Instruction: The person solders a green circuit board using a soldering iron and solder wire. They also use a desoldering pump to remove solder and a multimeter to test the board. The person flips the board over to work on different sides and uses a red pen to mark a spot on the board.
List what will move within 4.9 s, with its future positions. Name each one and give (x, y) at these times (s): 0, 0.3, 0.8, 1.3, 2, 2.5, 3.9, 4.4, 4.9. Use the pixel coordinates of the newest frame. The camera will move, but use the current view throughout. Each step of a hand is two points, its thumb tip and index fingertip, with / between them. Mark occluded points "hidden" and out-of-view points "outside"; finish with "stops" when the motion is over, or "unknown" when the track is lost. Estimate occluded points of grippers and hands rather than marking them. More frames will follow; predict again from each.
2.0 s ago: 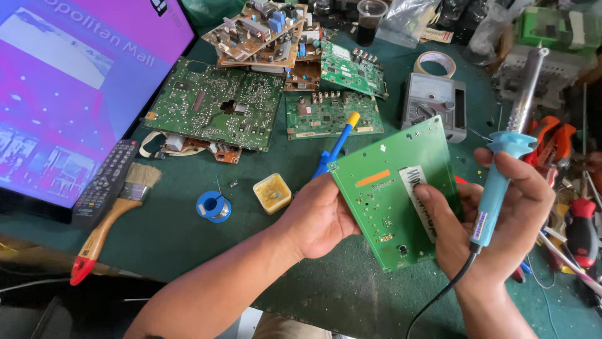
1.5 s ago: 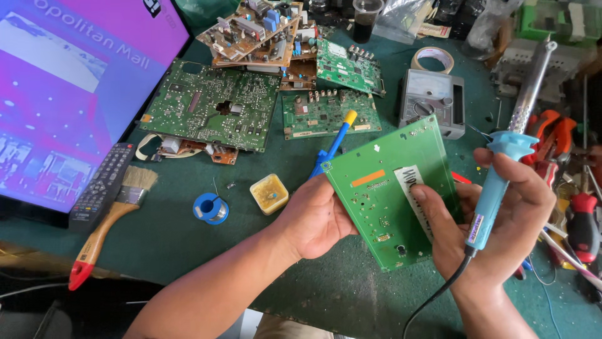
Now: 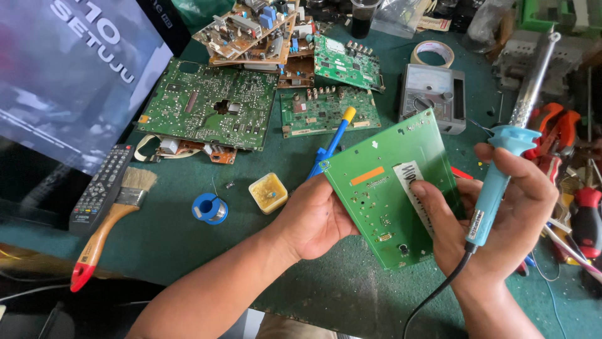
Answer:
green circuit board with white label: (392, 188) (392, 188) (393, 187) (394, 186) (377, 261) (370, 275) stops
light blue soldering iron: (511, 149) (511, 148) (505, 145) (492, 142) outside (525, 308) (494, 310) (487, 312) (475, 315)
left hand: (355, 169)/(386, 169) (356, 170)/(386, 168) (356, 169)/(386, 171) (344, 142)/(364, 141) (369, 195)/(358, 199) (396, 240)/(453, 262) (364, 204)/(391, 171) (370, 216)/(406, 205) (372, 226)/(412, 232)
right hand: (416, 186)/(506, 159) (417, 186)/(508, 159) (417, 182)/(504, 155) (415, 176)/(480, 145) outside (554, 326)/(533, 335) outside/(517, 323) outside/(505, 329) outside/(491, 336)

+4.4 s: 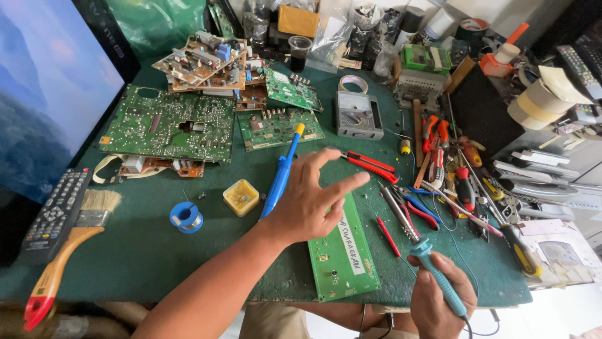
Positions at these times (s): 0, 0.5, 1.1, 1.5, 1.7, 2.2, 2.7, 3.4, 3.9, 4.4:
light blue soldering iron: (423, 251) (416, 254) (417, 257) (422, 277) (427, 278) (477, 255) (432, 253) (395, 251) (389, 252) (385, 266)
blue spool of solder wire: (186, 218) (186, 218) (186, 218) (186, 218) (186, 218) (186, 218) (186, 218) (300, 280) (316, 262) (302, 192)
left hand: (337, 195)/(363, 177) (340, 200)/(371, 191) (341, 180)/(341, 172) (305, 196)/(318, 190) (300, 215)/(321, 201) (264, 163)/(267, 158) (217, 196)/(207, 173) (329, 294)/(331, 264) (336, 275)/(338, 245) (311, 204)/(308, 188)
right hand: (425, 274)/(436, 259) (413, 276)/(428, 264) (413, 278)/(426, 269) (440, 297)/(433, 284) (424, 299)/(439, 281) (498, 270)/(485, 251) (423, 263)/(431, 261) (375, 300)/(399, 268) (368, 286)/(392, 268) (347, 307)/(379, 273)

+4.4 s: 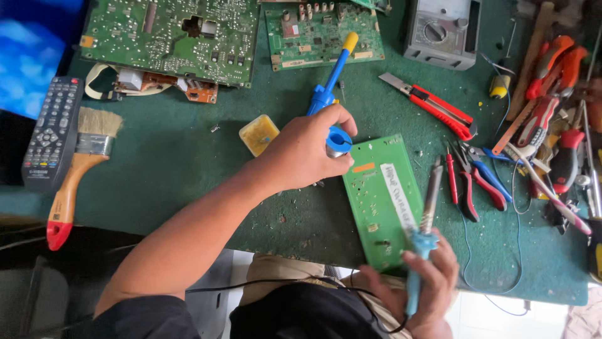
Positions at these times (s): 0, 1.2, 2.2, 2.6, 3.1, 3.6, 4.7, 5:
green circuit board with white label: (386, 202) (394, 192) stops
light blue soldering iron: (422, 245) (435, 229) (430, 229) stops
blue spool of solder wire: (338, 141) (336, 161) (337, 162) (337, 161) (337, 162) (338, 163) (265, 81) (239, 81)
left hand: (347, 161)/(347, 139) (334, 176)/(343, 145) (333, 177)/(344, 146) (333, 175)/(344, 146) (334, 176)/(345, 147) (334, 177)/(345, 148) (285, 95)/(273, 74) (253, 95)/(243, 71)
right hand: (366, 273)/(412, 254) (446, 239)/(450, 229) (442, 239)/(445, 229) (440, 240)/(444, 228) (440, 240)/(444, 228) (440, 240)/(444, 230) (440, 238)/(443, 229) (439, 235)/(442, 225)

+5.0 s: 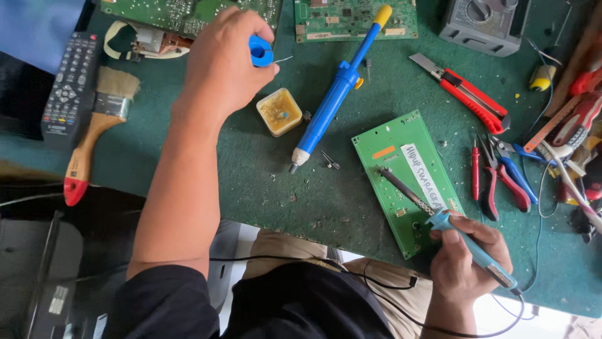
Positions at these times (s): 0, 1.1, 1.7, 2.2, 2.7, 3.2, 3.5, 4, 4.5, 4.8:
light blue soldering iron: (441, 222) (440, 217) (439, 218) (439, 218) (440, 217) (439, 217) (439, 217) (439, 218) (438, 218) (464, 222)
blue spool of solder wire: (260, 52) hidden (305, 74) stops
blue and yellow desoldering pump: (340, 87) (360, 35) (407, 89) (392, 117) (397, 120) (398, 121) (401, 120) (402, 121) (411, 123) (430, 117)
left hand: (273, 69)/(265, 42) (377, 39)/(370, 14) (430, 116)/(437, 43) (409, 165)/(415, 91) (409, 165)/(420, 97) (411, 167)/(421, 99) (412, 166)/(422, 97) (416, 164)/(425, 96) (423, 167)/(431, 98) (439, 167)/(444, 87)
right hand: (454, 232)/(458, 222) (449, 225)/(454, 217) (450, 223)/(453, 217) (451, 223)/(452, 217) (451, 224)/(452, 218) (450, 223)/(452, 217) (450, 224)/(452, 218) (449, 224)/(451, 219) (449, 223)/(452, 218) (475, 235)/(475, 225)

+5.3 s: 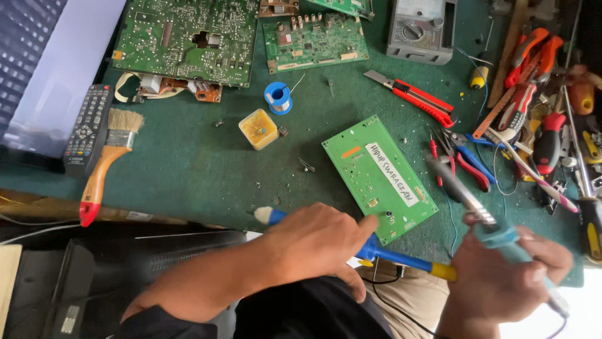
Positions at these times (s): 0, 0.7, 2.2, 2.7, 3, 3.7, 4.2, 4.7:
light blue soldering iron: (497, 235) (501, 221) (409, 206) (409, 207) (408, 209) (404, 210) stops
blue and yellow desoldering pump: (369, 248) (319, 105) (325, 106) (325, 106) (324, 107) (315, 61) (340, 75) (346, 79)
left hand: (364, 305)/(352, 234) (319, 126)/(314, 108) (326, 141)/(329, 114) (326, 140)/(329, 114) (325, 140)/(330, 116) (310, 104)/(332, 70) (334, 116)/(348, 76) (342, 121)/(355, 81)
right hand: (536, 268)/(531, 249) (522, 242)/(528, 230) (420, 218)/(423, 212) (422, 217)/(424, 213) (421, 221)/(423, 213) (416, 219)/(417, 212) (414, 214)/(414, 209) (415, 214)/(415, 208)

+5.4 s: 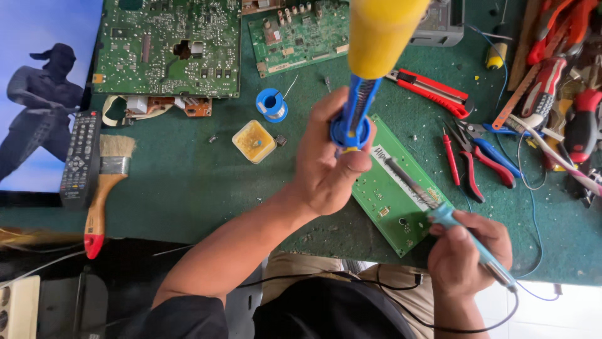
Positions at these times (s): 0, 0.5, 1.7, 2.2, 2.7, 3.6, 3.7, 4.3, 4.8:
green circuit board with white label: (391, 185) (391, 185) (391, 185) (384, 182) (404, 180) (354, 234) (361, 232) (368, 208) (395, 207)
light blue soldering iron: (444, 217) (512, 254) outside outside outside outside hidden hidden hidden
blue and yellow desoldering pump: (351, 127) (382, 270) (336, 87) (329, 98) stops
red and white screwdriver: (543, 92) (543, 92) (543, 92) (543, 92) (553, 75) (559, 281) (534, 287) (494, 282) (483, 310)
left hand: (364, 162)/(349, 99) (383, 337)/(376, 246) (344, 120)/(349, 107) (310, 139)/(349, 148) (348, 149)/(356, 142) (432, 244)/(430, 236) (426, 228)/(424, 232) (383, 259)/(402, 194) (366, 244)/(434, 209)
right hand: (458, 228)/(461, 219) (550, 299)/(549, 272) outside outside (529, 80)/(555, 83) (565, 299)/(573, 275) (530, 305)/(542, 282) (483, 295)/(506, 274) (469, 311)/(483, 297)

